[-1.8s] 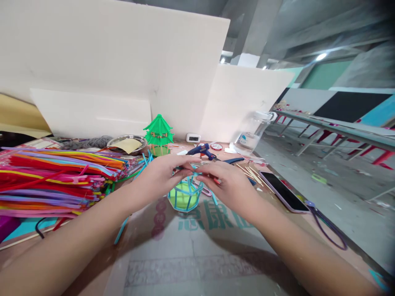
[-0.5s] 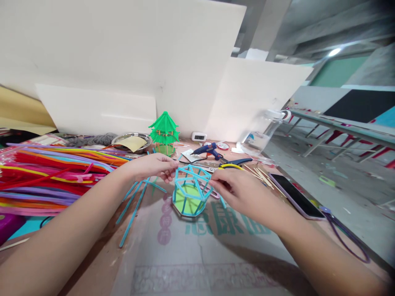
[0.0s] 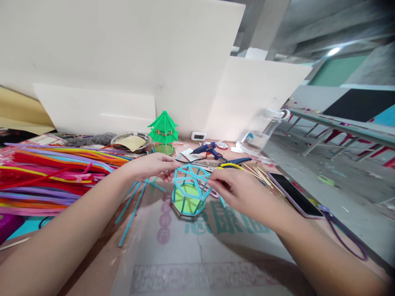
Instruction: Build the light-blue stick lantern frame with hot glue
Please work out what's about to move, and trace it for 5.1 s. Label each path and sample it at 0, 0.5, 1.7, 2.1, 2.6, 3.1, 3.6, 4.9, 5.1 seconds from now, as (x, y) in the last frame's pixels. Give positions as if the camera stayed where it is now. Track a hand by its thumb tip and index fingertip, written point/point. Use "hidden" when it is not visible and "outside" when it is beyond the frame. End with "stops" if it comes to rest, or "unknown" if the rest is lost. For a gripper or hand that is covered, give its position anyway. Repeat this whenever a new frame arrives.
short light-blue stick: (193, 173) (193, 174) (193, 178) (194, 177) (195, 180) (215, 152) (208, 172) stops
left hand: (186, 165)/(178, 173) (185, 164)/(178, 174) (186, 168)/(178, 176) (184, 163)/(176, 172) (187, 169)/(181, 173) (186, 170)/(176, 179) (180, 170)/(169, 179) (173, 184)/(176, 187) (173, 182)/(176, 186)
right hand: (210, 182)/(215, 191) (211, 181)/(215, 190) (208, 185)/(209, 191) (209, 185)/(212, 191) (207, 183)/(210, 192) (225, 164)/(228, 170) (218, 173)/(221, 177) (209, 155)/(212, 151) (205, 156)/(209, 156)

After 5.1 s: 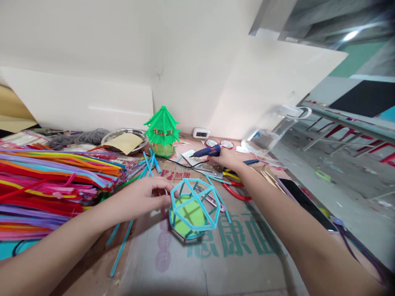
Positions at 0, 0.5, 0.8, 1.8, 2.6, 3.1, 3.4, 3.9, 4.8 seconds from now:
dark blue hot glue gun: (209, 151) (234, 137) (249, 187) (241, 197) (241, 197) (241, 197) (241, 195) (239, 200) (216, 143)
left hand: (174, 199)/(178, 202) (176, 192)/(180, 198) (178, 193)/(179, 198) (176, 191)/(186, 194) (177, 193)/(186, 195) (176, 192)/(185, 195) (177, 193)/(185, 195) (177, 191)/(185, 194) (181, 196)/(183, 197)
right hand: (209, 158)/(213, 158) (223, 147)/(221, 152) (243, 203)/(229, 199) (229, 219)/(233, 207) (228, 218)/(234, 206) (227, 218)/(236, 208) (229, 216)/(233, 203) (226, 220)/(234, 210) (214, 148)/(216, 149)

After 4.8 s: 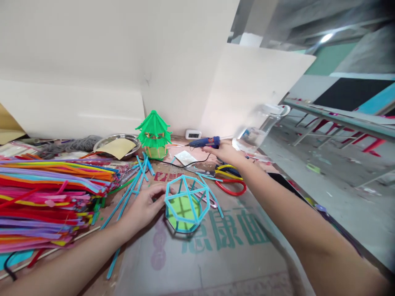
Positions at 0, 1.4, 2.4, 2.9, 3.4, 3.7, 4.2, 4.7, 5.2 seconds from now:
dark blue hot glue gun: (206, 143) (232, 188) stops
right hand: (205, 148)/(207, 149) (231, 201)/(236, 200) (223, 199)/(233, 198) (224, 200)/(231, 194) (226, 200)/(233, 197) (226, 200)/(231, 194) stops

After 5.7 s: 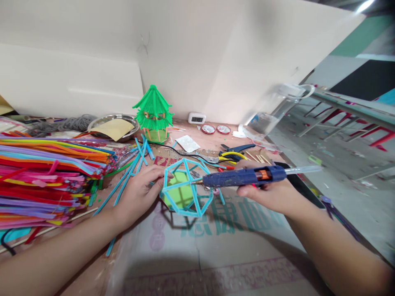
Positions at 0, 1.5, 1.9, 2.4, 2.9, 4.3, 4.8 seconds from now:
light-blue stick lantern frame with green base: (186, 189) (183, 185) (184, 187) (183, 187) (186, 191) (186, 186) (191, 179)
dark blue hot glue gun: (244, 177) (203, 132) stops
long light-blue stick: (220, 192) (220, 192) (221, 187) (233, 162) (229, 153) (213, 165) (227, 152)
left hand: (166, 180)/(171, 180) (169, 178)/(177, 178) (170, 182)/(179, 177) (171, 186)/(179, 179) (155, 141)/(163, 139) (164, 150)/(171, 173) (174, 164)/(173, 172)
right hand: (234, 188)/(235, 181) (209, 139)/(214, 135) (211, 176)/(218, 178) (243, 167)/(235, 163) (251, 168)/(239, 166) (242, 171)/(235, 167) (250, 161)/(244, 159)

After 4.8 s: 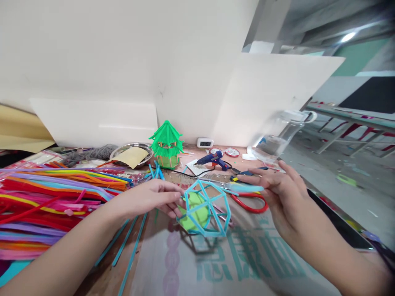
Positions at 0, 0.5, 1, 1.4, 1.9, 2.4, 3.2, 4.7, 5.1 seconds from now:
long light-blue stick: (238, 189) (223, 204) (210, 204) (208, 203) (209, 206) (205, 203) (203, 202) (207, 200) (214, 203)
left hand: (187, 195)/(186, 201) (189, 192)/(184, 207) (185, 187)/(185, 202) (187, 189)/(181, 208) (189, 192)/(188, 207) (189, 194)/(186, 206) (184, 189)/(184, 206) (180, 178)/(176, 198) (182, 176)/(178, 180)
right hand: (263, 192)/(255, 190) (260, 207)/(253, 205) (238, 213)/(236, 219) (236, 213)/(234, 219) (234, 215)/(233, 223) (234, 215)/(227, 215) (232, 216)/(224, 216) (239, 213)/(227, 210) (237, 214)/(225, 207)

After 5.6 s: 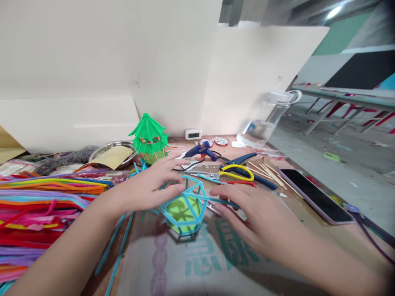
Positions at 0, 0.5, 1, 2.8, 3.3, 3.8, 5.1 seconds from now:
long light-blue stick: (204, 197) (202, 198) (202, 198) (216, 197) (216, 201) (220, 207) (220, 210)
left hand: (185, 189)/(191, 192) (181, 192)/(186, 194) (182, 191)/(186, 196) (174, 225)/(180, 206) (171, 223)/(179, 209) (165, 212)/(169, 203) (168, 205)/(184, 197)
right hand: (219, 207)/(207, 195) (218, 208)/(206, 197) (220, 206)/(203, 195) (214, 206)/(207, 193) (211, 209)/(206, 199) (210, 212)/(206, 205) (209, 213)/(204, 206)

